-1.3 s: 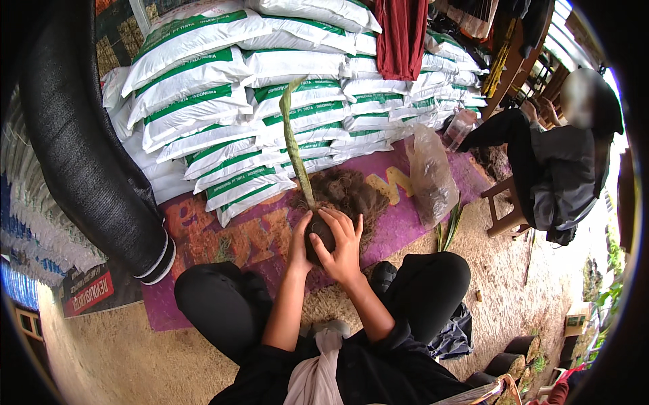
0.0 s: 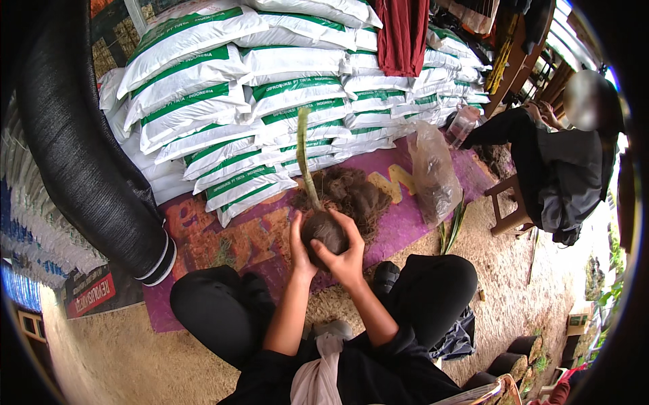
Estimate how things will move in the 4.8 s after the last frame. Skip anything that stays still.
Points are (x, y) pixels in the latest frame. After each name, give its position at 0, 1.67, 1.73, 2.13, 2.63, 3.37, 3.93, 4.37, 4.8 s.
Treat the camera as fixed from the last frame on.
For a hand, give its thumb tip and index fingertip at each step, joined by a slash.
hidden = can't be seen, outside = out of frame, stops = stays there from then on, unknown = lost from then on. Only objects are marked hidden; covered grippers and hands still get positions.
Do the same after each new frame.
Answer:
snake plant in a brown fiber-wrapped ball: (323, 233) (313, 243) (315, 243) (327, 227) (321, 232) (313, 225) (307, 238) (310, 234) (320, 243)
left hand: (294, 215)/(317, 208) (293, 223)/(316, 219) (295, 225)/(315, 222) (284, 217)/(302, 209) (306, 218)/(321, 215) (290, 216)/(317, 212) (287, 221)/(311, 217) (285, 220)/(309, 213) (301, 225)/(324, 220)
right hand: (314, 243)/(332, 211) (300, 256)/(316, 223) (302, 256)/(317, 226) (316, 232)/(336, 204) (307, 240)/(327, 211) (305, 233)/(319, 199) (294, 244)/(304, 215) (302, 247)/(317, 212) (308, 255)/(324, 222)

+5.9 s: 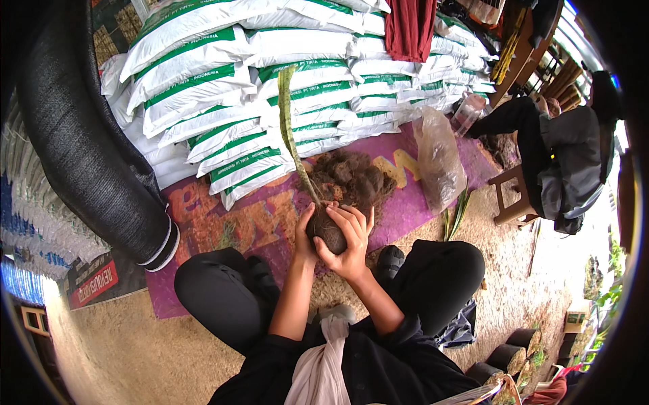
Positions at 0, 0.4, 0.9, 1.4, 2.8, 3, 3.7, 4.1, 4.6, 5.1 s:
snake plant in a brown fiber-wrapped ball: (327, 228) (319, 228) (337, 216) (331, 232) (339, 223) (336, 225) (340, 224) (339, 232) (344, 223) (339, 232)
left hand: (302, 204)/(327, 202) (304, 205)/(321, 204) (306, 200)/(325, 195) (320, 207)/(332, 204) (305, 204)/(328, 196) (313, 208)/(340, 206) (311, 203)/(335, 200) (327, 212)/(339, 211) (315, 204)/(335, 201) (325, 211)/(338, 211)
right hand: (316, 240)/(330, 208) (312, 242)/(320, 215) (327, 236)/(350, 196) (324, 245)/(330, 221) (330, 231)/(352, 200) (322, 239)/(343, 209) (331, 236)/(357, 198) (321, 241)/(349, 204) (335, 230)/(356, 202) (325, 243)/(343, 208)

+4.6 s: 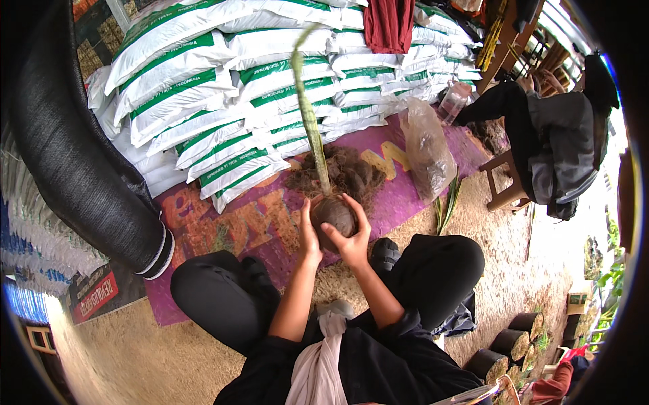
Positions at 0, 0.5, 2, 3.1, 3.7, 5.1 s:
right hand: (324, 225)/(344, 196) (314, 239)/(330, 203) (320, 226)/(338, 197) (324, 227)/(343, 194) (317, 229)/(335, 196) (322, 226)/(342, 196)

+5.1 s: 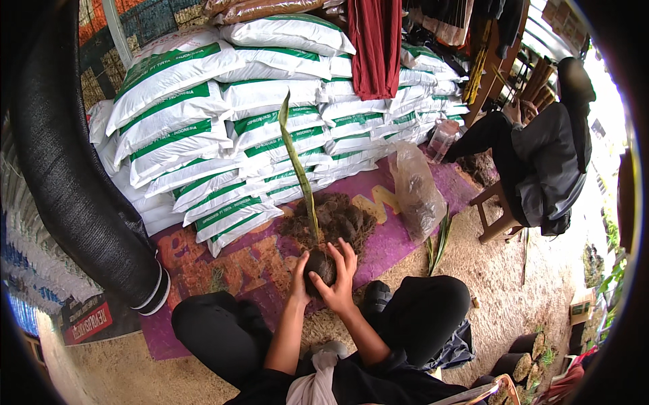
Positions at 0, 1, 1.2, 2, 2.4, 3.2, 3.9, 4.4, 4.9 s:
snake plant in a brown fiber-wrapped ball: (319, 268) (306, 271) (306, 270) (309, 274) (322, 263) (309, 264) (311, 273) (314, 270) (324, 269)
left hand: (304, 251)/(322, 250) (292, 255)/(307, 251) (291, 253)/(305, 252) (290, 255)/(308, 254) (285, 249)/(305, 241) (278, 252)/(296, 245) (293, 253)/(310, 253) (290, 254)/(317, 247) (296, 254)/(309, 250)
right hand: (312, 274)/(331, 246) (296, 283)/(310, 250) (297, 282)/(310, 251) (297, 288)/(312, 251) (317, 268)/(330, 243) (303, 276)/(320, 245) (307, 283)/(316, 257) (306, 283)/(322, 252) (319, 274)/(331, 250)

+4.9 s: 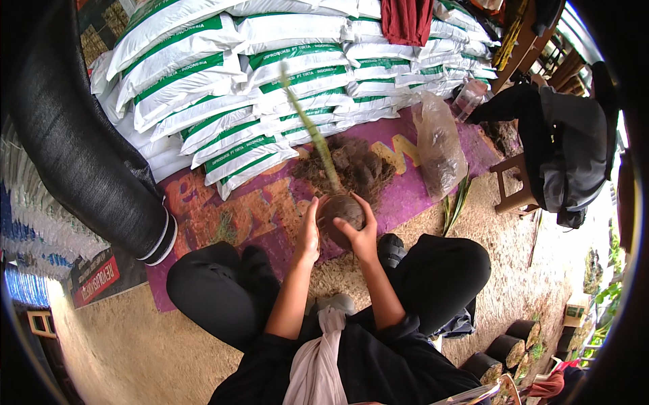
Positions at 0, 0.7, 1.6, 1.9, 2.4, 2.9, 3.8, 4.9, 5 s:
snake plant in a brown fiber-wrapped ball: (340, 216) (330, 228) (327, 229) (328, 225) (325, 232) (337, 224) stops
left hand: (311, 198)/(325, 195) (312, 212)/(330, 208) (309, 212)/(332, 209) (311, 210)/(324, 209) (311, 213)/(325, 211) (306, 207)/(319, 202) (311, 204)/(325, 197) (307, 208)/(322, 203) (308, 208)/(322, 202)
right hand: (334, 221)/(349, 196) (325, 226)/(338, 204) (320, 234)/(335, 207) (323, 230)/(338, 207) (314, 240)/(331, 211) (325, 225)/(344, 203) (325, 229)/(350, 196) (323, 231)/(342, 204) (325, 231)/(345, 204)

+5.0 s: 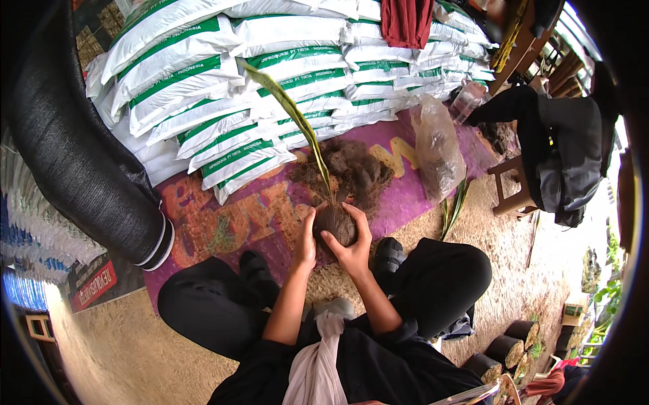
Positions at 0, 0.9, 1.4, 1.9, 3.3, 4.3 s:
left hand: (307, 210)/(321, 204) (312, 210)/(327, 208) (308, 210)/(327, 200) (305, 207)/(317, 198) (307, 208)/(336, 204) (314, 214)/(325, 209)
right hand: (324, 234)/(344, 206) (315, 238)/(327, 212) (316, 239)/(339, 206) (320, 231)/(343, 200) (325, 231)/(346, 202) (315, 239)/(332, 209)

